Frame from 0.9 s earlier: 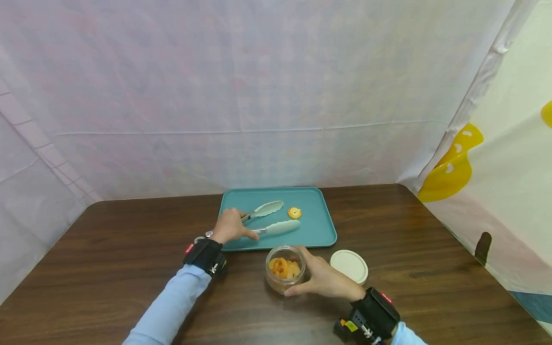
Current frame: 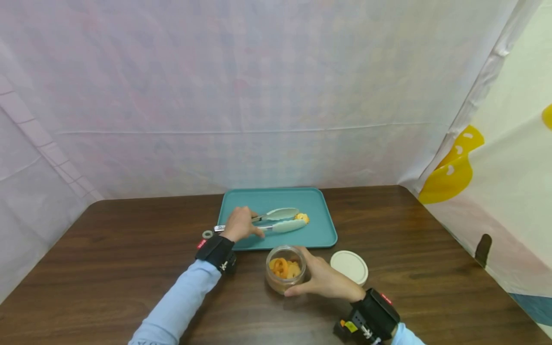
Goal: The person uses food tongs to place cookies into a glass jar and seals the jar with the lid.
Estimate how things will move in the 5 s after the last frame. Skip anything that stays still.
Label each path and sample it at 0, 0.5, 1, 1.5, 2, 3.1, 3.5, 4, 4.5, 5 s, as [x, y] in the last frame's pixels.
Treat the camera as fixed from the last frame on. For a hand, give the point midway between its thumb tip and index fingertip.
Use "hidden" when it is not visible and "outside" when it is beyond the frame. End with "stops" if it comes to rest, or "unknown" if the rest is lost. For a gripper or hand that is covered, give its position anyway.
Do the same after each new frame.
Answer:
metal tongs with pale green tips: [260, 224] [259, 224] [248, 225] [239, 228] [231, 234] [227, 248] [227, 247] [215, 239] [166, 242] [145, 254]
round yellow cookie: [302, 218] [303, 219] [297, 221] [292, 225] [290, 233] [291, 261] [294, 266] stops
left hand: [260, 225] [259, 225] [248, 225] [236, 230] [230, 236] [231, 250] [230, 249] [217, 239] [174, 237] [148, 259]

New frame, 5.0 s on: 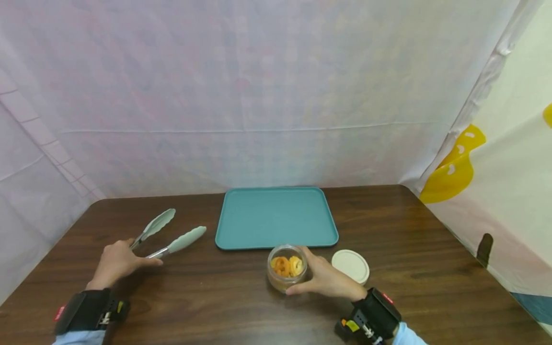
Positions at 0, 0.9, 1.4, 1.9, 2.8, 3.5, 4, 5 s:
round white jar lid: [350, 266] [350, 266] [350, 266] [350, 266] [340, 258] [284, 258] stops
left hand: [149, 257] [151, 258] [235, 250] [277, 265] [284, 268] stops
right hand: [285, 264] [285, 265] [285, 266] [306, 262] [331, 257] [277, 259] [275, 264] [275, 257]

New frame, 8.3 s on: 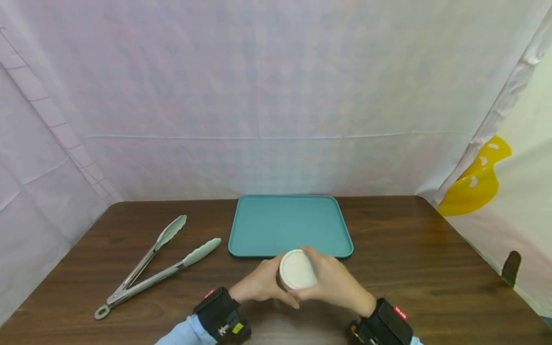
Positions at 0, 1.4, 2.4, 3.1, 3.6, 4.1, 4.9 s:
glass cookie jar: [298, 278] [299, 278] [298, 279] [298, 279] [297, 275] [300, 274] [345, 272]
round white jar lid: [299, 269] [300, 271] [300, 272] [300, 272] [299, 266] [301, 266] [346, 264]
left hand: [297, 278] [298, 277] [298, 278] [297, 279] [298, 272] [300, 273] [344, 271]
right hand: [291, 269] [293, 272] [291, 271] [291, 270] [293, 265] [296, 264] [342, 265]

